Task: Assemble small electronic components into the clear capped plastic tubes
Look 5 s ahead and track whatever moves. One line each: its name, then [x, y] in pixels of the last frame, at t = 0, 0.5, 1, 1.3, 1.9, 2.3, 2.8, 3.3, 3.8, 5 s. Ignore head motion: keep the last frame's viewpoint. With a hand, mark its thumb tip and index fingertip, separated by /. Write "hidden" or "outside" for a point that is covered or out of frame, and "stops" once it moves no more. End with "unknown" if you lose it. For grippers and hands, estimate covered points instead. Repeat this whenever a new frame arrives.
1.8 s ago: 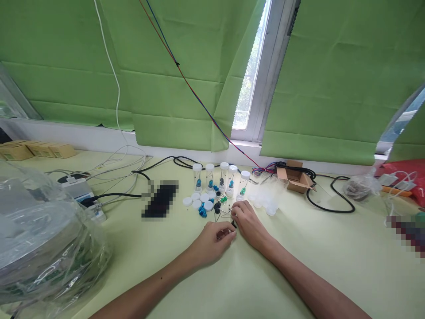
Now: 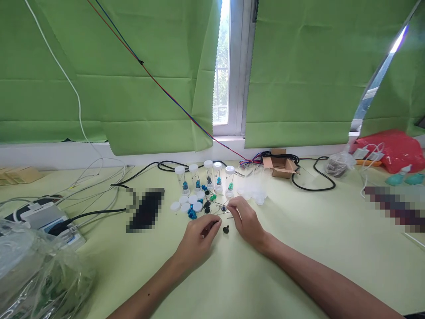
small black electronic component: [207, 210] [207, 210] [205, 213] [203, 209] [203, 211] [204, 212] [205, 214] [209, 218] [213, 224] [209, 212]
thin metal pin: [221, 205] [222, 201] [223, 199] [224, 196] [218, 207] [215, 212] [214, 215] [217, 216] [221, 219] [207, 203]
left hand: [220, 223]/[222, 226] [216, 222]/[219, 221] [210, 214]/[214, 212] [207, 211]/[209, 208] [207, 213]/[210, 209] [208, 213]/[211, 209] [208, 214]/[213, 211] [212, 218]/[217, 217] [221, 225]/[222, 221] [214, 215]/[213, 209]
right hand: [232, 207]/[228, 211] [235, 209]/[225, 206] [236, 209]/[225, 208] [235, 210]/[225, 206] [231, 215]/[221, 211] [228, 221]/[218, 219] [227, 223]/[216, 221] [229, 219]/[219, 219] [231, 215]/[222, 211] [231, 209]/[228, 202]

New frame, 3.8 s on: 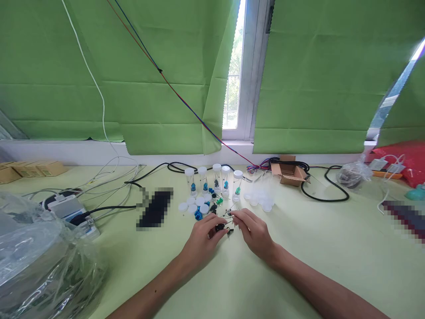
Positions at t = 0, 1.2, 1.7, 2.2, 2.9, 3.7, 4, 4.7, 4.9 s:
small black electronic component: [219, 227] [215, 214] [215, 214] [210, 210] [206, 209] [201, 207] stops
thin metal pin: [228, 222] [215, 205] [215, 205] [211, 203] [206, 199] [200, 197] stops
left hand: [227, 228]/[229, 225] [222, 217]/[220, 211] [221, 217]/[220, 211] [217, 212]/[217, 208] [212, 210]/[211, 206] stops
right hand: [238, 219]/[229, 214] [238, 213]/[235, 205] [236, 214]/[233, 215] [237, 218]/[232, 218] [246, 210]/[238, 207] [220, 207]/[216, 193] [219, 202]/[211, 190] [229, 204]/[215, 191] [230, 204]/[215, 191]

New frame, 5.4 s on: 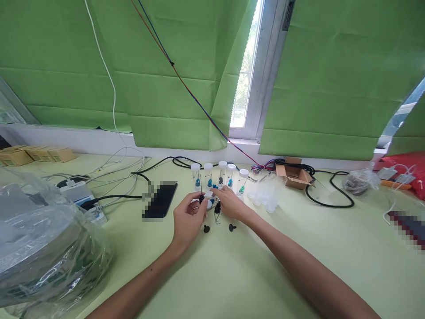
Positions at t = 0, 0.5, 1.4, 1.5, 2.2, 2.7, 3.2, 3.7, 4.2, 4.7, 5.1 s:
small black electronic component: [201, 198] [198, 196] [196, 195] [195, 195] [198, 196] [199, 198] [203, 201] [221, 212] stops
left hand: [210, 200]/[206, 195] [205, 197]/[202, 193] [203, 196]/[200, 192] [203, 196]/[200, 192] [205, 197]/[202, 193] [207, 198]/[204, 194] [211, 201]/[208, 198] [228, 213]/[225, 212] [227, 213]/[228, 211] [225, 213]/[222, 210] [228, 214]/[224, 213]
right hand: [225, 201]/[210, 191] [222, 202]/[207, 201] [214, 202]/[207, 202] [212, 202]/[206, 203] [214, 205]/[206, 205] [210, 208]/[208, 209] [214, 202]/[213, 204] [231, 208]/[229, 211] stops

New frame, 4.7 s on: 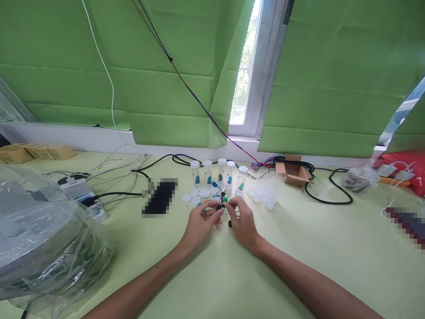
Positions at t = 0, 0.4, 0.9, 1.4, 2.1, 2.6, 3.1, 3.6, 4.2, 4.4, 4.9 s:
small black electronic component: [219, 207] [221, 209] [222, 212] [222, 214] [222, 216] [222, 217] [222, 217] [223, 217] [222, 217] [222, 217] [217, 209]
left hand: [224, 210]/[221, 207] [226, 210]/[223, 210] [230, 215]/[228, 213] [226, 208]/[227, 213] [225, 208]/[225, 213] [225, 209]/[225, 213] [225, 209]/[224, 213] [223, 210]/[225, 211] [223, 211]/[225, 210] [224, 211]/[225, 211] [218, 202]/[221, 206]

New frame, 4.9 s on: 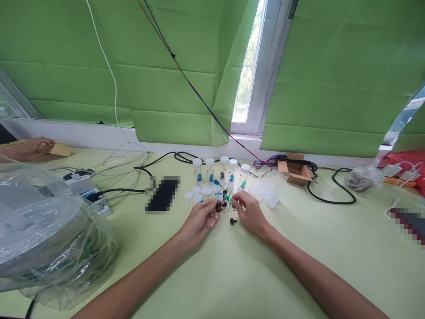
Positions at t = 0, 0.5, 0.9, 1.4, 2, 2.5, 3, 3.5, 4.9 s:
right hand: [233, 200]/[232, 204] [230, 209]/[228, 213] [225, 209]/[223, 211] [219, 217]/[217, 217] [222, 215]/[215, 216] [221, 213]/[219, 219] [224, 209]/[220, 211] [228, 205]/[218, 203] [229, 206]/[220, 206]

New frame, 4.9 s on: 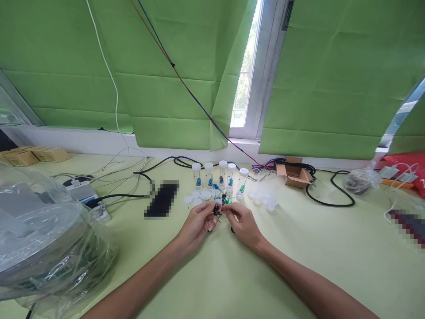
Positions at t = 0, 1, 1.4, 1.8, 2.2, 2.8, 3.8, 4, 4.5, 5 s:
thin metal pin: [221, 207] [232, 208] [229, 210] [227, 208] [225, 211] stops
left hand: [218, 203]/[220, 206] [220, 204]/[222, 208] [223, 208]/[225, 213] [224, 208]/[226, 214] [223, 207]/[224, 215] [224, 207]/[222, 217] [224, 209]/[225, 218] [223, 207]/[224, 216] stops
right hand: [228, 211]/[220, 210] [236, 206]/[234, 210] [233, 209]/[230, 213] [231, 210]/[228, 215] [229, 213]/[226, 217] [227, 215]/[224, 220] [226, 218]/[221, 215] [227, 217]/[224, 214] [227, 216]/[226, 219] [229, 216]/[221, 215]

